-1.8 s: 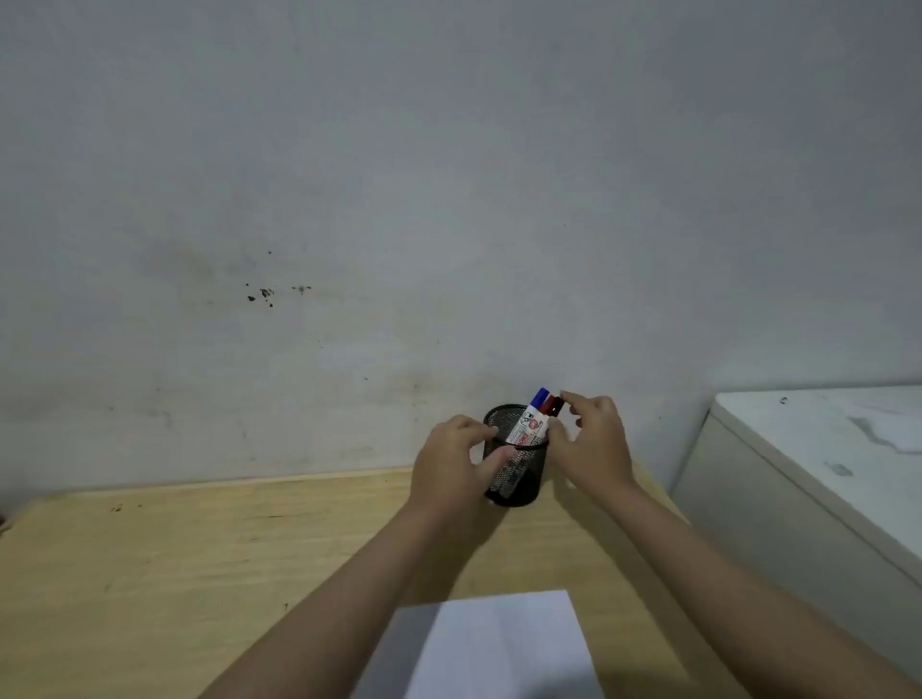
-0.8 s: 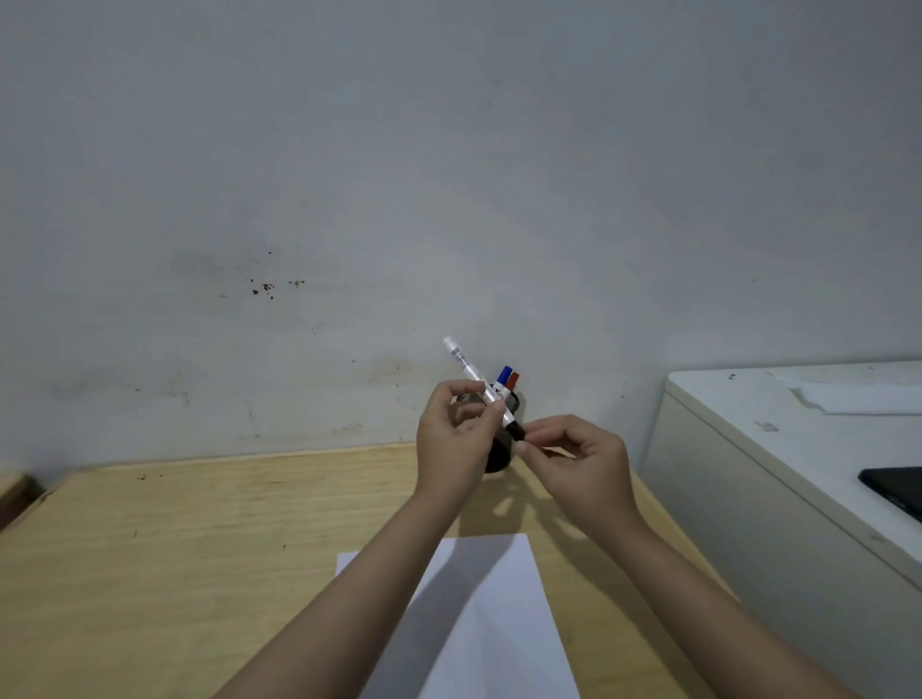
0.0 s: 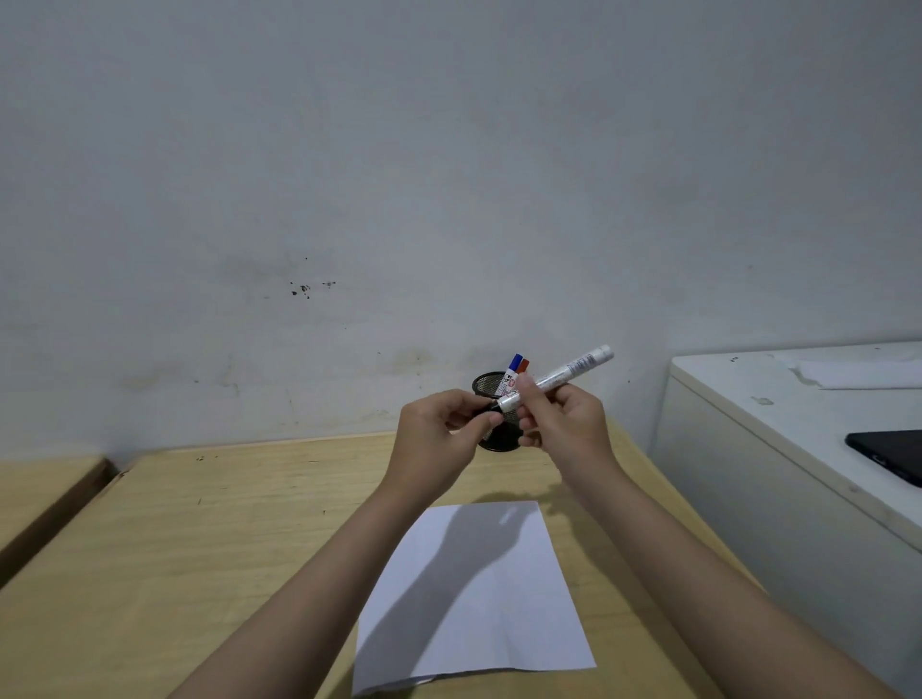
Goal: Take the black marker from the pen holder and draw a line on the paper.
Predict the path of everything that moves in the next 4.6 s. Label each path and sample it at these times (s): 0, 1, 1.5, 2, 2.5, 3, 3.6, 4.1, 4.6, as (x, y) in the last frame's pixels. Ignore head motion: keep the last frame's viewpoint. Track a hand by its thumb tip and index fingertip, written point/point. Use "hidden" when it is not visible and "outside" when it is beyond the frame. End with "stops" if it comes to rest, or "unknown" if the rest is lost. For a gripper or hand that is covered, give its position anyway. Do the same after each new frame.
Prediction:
black marker: (550, 382) (562, 406) (515, 436) (428, 480) (425, 492) (419, 493) (469, 478) (484, 470) (509, 422)
black marker cap: (490, 411) (440, 468) (418, 492) (418, 492) (418, 492) (418, 492) (418, 492) (417, 488) (425, 425)
left hand: (495, 415)/(493, 405) (417, 482)/(426, 483) (402, 484)/(397, 472) (387, 558)/(374, 525) (382, 554)/(370, 531) (383, 554)/(370, 533) (382, 557)/(368, 534) (423, 497)/(430, 483) (421, 428)/(421, 416)
right hand: (520, 374)/(515, 394) (524, 413)/(521, 422) (476, 443)/(478, 446) (388, 472)/(403, 483) (391, 488)/(405, 500) (385, 495)/(401, 503) (442, 448)/(447, 467) (465, 441)/(463, 455) (479, 394)/(478, 415)

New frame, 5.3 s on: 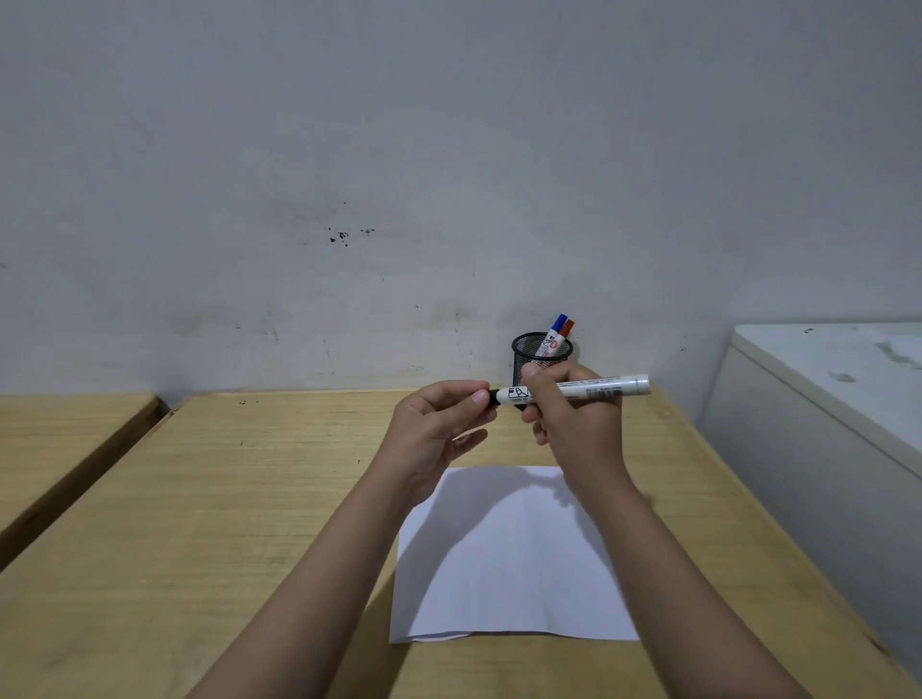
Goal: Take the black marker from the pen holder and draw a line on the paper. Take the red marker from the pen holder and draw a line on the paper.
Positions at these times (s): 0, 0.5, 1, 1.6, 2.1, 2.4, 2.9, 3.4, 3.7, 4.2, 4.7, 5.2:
black marker: (571, 389) (549, 384) (538, 369) (575, 330) hidden hidden hidden hidden (551, 360) stops
red marker: (556, 346) (556, 346) (556, 346) (556, 346) (556, 346) (550, 347) (560, 306) (574, 357) (581, 394) (584, 417) (610, 408) (526, 417)
black marker cap: (491, 396) (480, 389) (505, 345) (595, 301) hidden hidden hidden hidden (575, 334) stops
red marker cap: (566, 327) (566, 327) (566, 327) (566, 327) (566, 327) (563, 319) (596, 333) (574, 373) (559, 401) (528, 456) (429, 435) (414, 446)
left hand: (487, 398)/(489, 388) (477, 391)/(477, 381) (519, 344)/(511, 332) (534, 342)/(522, 347) (536, 346)/(520, 353) (535, 345)/(517, 353) (537, 338)/(534, 327) (554, 382)/(560, 369) (545, 439)/(534, 403) (528, 463)/(529, 456) (427, 435)/(427, 422) (399, 456)/(393, 427)
right hand: (528, 363)/(530, 391) (515, 361)/(506, 408) (529, 375)/(527, 331) (574, 316)/(601, 298) (558, 321)/(574, 323) (549, 318)/(563, 317) (596, 334)/(608, 345) (605, 376)/(607, 381) (596, 373)/(588, 401) (547, 403)/(540, 437) (575, 391)/(558, 413) (490, 411)/(486, 432)

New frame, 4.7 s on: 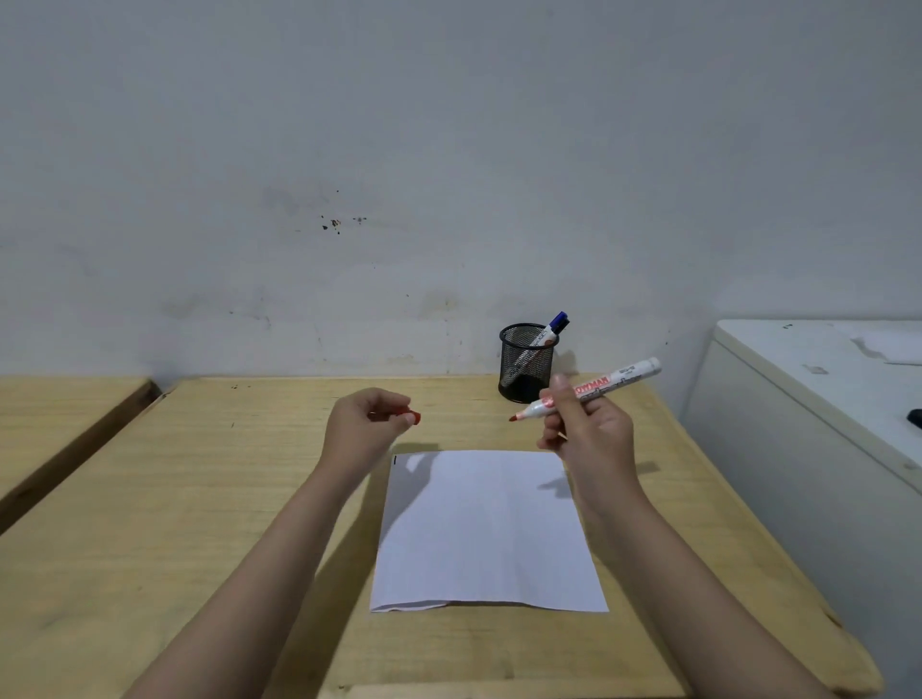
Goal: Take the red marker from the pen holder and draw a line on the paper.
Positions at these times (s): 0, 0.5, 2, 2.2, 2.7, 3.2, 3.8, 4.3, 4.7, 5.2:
red marker: (586, 391) (490, 394) (433, 437) (436, 438) (473, 425) (468, 414) (467, 413) (441, 368) (534, 327) (553, 320)
red marker cap: (413, 417) (400, 429) (400, 429) (400, 429) (400, 429) (400, 399) (414, 416) (423, 349) (563, 286) (585, 291)
left hand: (412, 417)/(412, 404) (386, 440)/(380, 411) (401, 478)/(395, 454) (400, 478)/(395, 454) (418, 444)/(425, 412) (398, 396)/(398, 395) (415, 413)/(417, 410) (439, 347)/(429, 340) (496, 305)/(491, 313) (514, 333)/(508, 338)
right hand: (553, 374)/(536, 395) (473, 394)/(468, 414) (409, 438)/(425, 454) (413, 436)/(427, 452) (469, 399)/(457, 418) (454, 396)/(453, 411) (443, 395)/(449, 417) (452, 375)/(476, 374) (553, 300)/(584, 252) (569, 299)/(586, 284)

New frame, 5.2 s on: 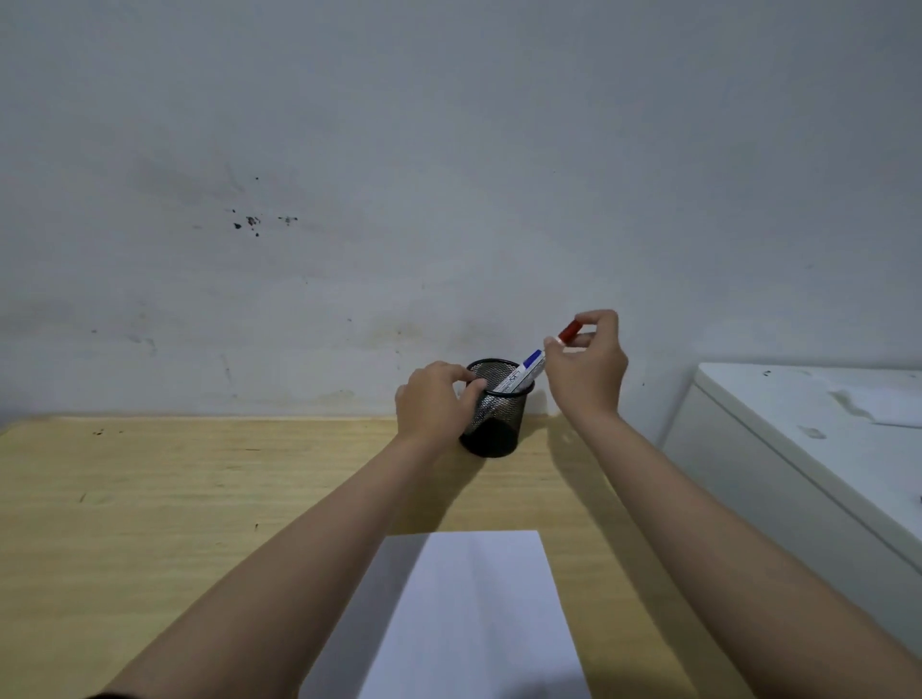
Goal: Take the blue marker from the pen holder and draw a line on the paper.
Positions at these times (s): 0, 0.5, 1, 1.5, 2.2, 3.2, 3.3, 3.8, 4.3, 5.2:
red marker: (536, 368) (523, 382) (512, 394) stops
blue marker: (509, 385) (507, 380) (513, 341) (439, 403) (467, 447) (489, 466) (481, 468) (416, 496) (407, 516) (436, 507)
red marker cap: (571, 330) (553, 350) (537, 368) stops
blue marker cap: (532, 359) (533, 350) (536, 331) (437, 479) (381, 490) (325, 503) (328, 502) (323, 511) stops
left hand: (484, 377)/(475, 380) (488, 377)/(473, 380) (482, 369)/(479, 374) (448, 426)/(430, 421) (413, 490)/(405, 486) (333, 520)/(336, 487) (334, 522)/(334, 484) (328, 573)/(320, 539) (331, 577)/(332, 549) (330, 573)/(329, 509)
right hand: (553, 339)/(573, 323) (523, 347)/(541, 338) (535, 335)/(531, 328) (491, 472)/(490, 463) (429, 436)/(424, 470) (447, 460)/(441, 483) (435, 465)/(432, 486) (356, 495)/(375, 505) (356, 513)/(377, 530) (384, 486)/(400, 509)

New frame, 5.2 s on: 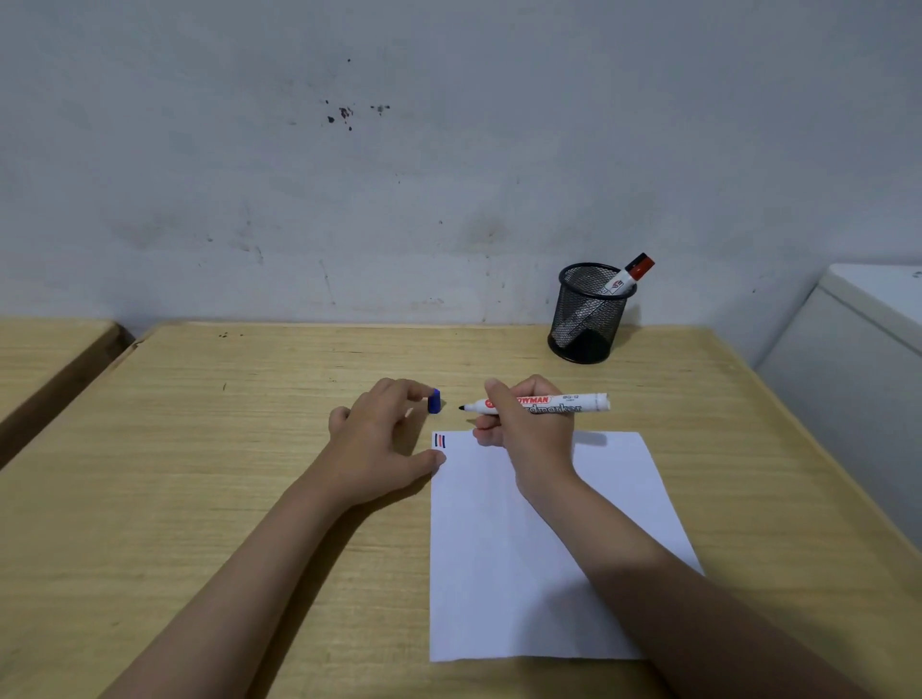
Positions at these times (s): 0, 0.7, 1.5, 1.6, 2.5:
blue marker: (536, 404) (573, 384) (547, 354) (533, 365) (637, 263)
blue marker cap: (434, 401) (478, 370) (484, 352) (493, 356) (675, 219)
left hand: (445, 453)/(439, 399) (467, 372)/(473, 361) (478, 350)/(481, 344) (488, 349)/(491, 345) (587, 293)/(579, 284)
right hand: (488, 380)/(506, 400) (539, 338)/(542, 374) (541, 352)/(537, 398) (538, 364)/(556, 379) (660, 236)/(671, 208)

